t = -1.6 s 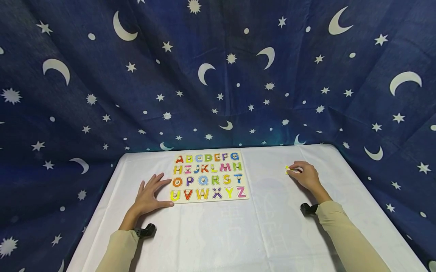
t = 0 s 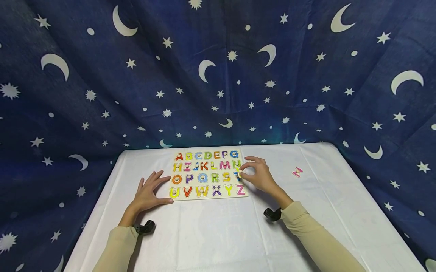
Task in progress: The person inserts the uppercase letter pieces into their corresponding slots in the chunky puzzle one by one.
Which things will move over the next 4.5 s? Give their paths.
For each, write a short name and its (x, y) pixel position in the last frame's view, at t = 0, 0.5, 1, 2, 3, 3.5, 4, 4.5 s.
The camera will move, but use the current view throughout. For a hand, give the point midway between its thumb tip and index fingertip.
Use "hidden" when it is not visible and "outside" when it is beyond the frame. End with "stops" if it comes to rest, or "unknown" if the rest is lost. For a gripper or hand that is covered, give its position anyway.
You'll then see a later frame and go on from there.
yellow letter Y puzzle piece: (238, 170) (228, 185) (228, 189) stops
right hand: (242, 173) (232, 187) (230, 191) (231, 192) (280, 171) (300, 172) stops

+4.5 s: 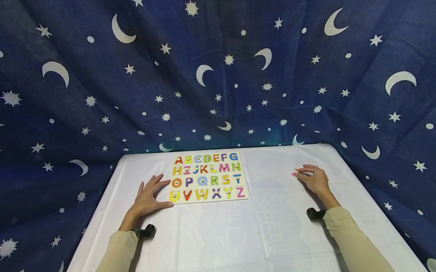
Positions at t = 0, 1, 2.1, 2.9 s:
pink letter Z puzzle piece: (295, 173) (263, 180) (240, 192) (239, 192)
right hand: (300, 173) (266, 181) (241, 193) (240, 194)

